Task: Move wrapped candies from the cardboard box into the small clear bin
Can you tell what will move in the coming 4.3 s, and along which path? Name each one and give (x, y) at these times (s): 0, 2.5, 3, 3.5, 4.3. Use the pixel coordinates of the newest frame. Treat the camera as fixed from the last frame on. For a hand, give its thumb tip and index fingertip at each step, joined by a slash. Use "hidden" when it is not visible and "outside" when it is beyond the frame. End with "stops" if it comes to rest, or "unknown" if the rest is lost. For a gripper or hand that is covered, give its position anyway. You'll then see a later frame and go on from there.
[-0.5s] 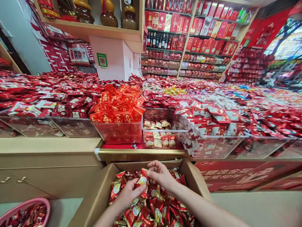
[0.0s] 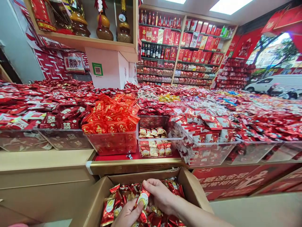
right hand: (143, 182)/(147, 191) (150, 131)/(152, 130) (143, 132)/(141, 129) (148, 129)/(148, 128) (133, 175)/(134, 173)

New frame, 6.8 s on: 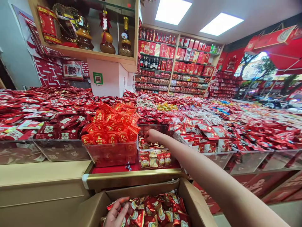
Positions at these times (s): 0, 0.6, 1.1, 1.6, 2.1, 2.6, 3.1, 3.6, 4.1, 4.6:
bunch of red and gold wrapped candies: hidden hidden hidden (124, 219) (137, 209) (135, 211) (136, 209) (132, 208) (125, 208) (131, 212)
left hand: (129, 204)/(130, 199) (130, 205)/(132, 203) (130, 206)/(131, 204) (124, 202)/(128, 198) (132, 210)/(134, 203) (129, 207)/(127, 211) (132, 205)/(129, 208) (127, 202)/(128, 200) (130, 206)/(127, 195) (134, 214)/(128, 189)
right hand: (146, 141)/(145, 142) (152, 140)/(153, 138) (153, 142)/(154, 139) (135, 207)/(135, 202) (142, 213)/(136, 211) (141, 207)/(138, 212) (142, 200)/(139, 206) (137, 196)/(140, 203) outside (138, 219)/(132, 214)

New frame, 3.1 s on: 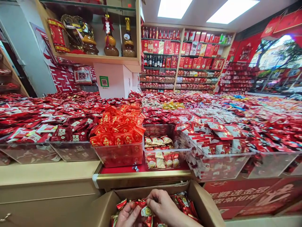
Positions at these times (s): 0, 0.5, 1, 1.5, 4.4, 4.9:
bunch of red and gold wrapped candies: (144, 209) (140, 208) (133, 206) (140, 211) hidden hidden
left hand: (140, 205)/(137, 206) (135, 201)/(136, 199) (138, 205)/(135, 194) (142, 213)/(135, 188) (146, 226)/(147, 215) outside/(147, 216)
right hand: (149, 199)/(147, 205) (145, 196)/(148, 203) outside (147, 219)/(140, 213) (162, 154)/(159, 149) (160, 157)/(162, 156)

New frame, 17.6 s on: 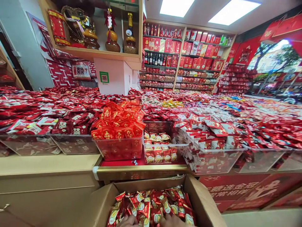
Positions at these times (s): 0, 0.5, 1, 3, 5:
red and gold wrapped candy: hidden (137, 207) (141, 201) (157, 136) hidden
red and gold wrapped candy: hidden hidden (145, 219) (129, 204) (133, 206)

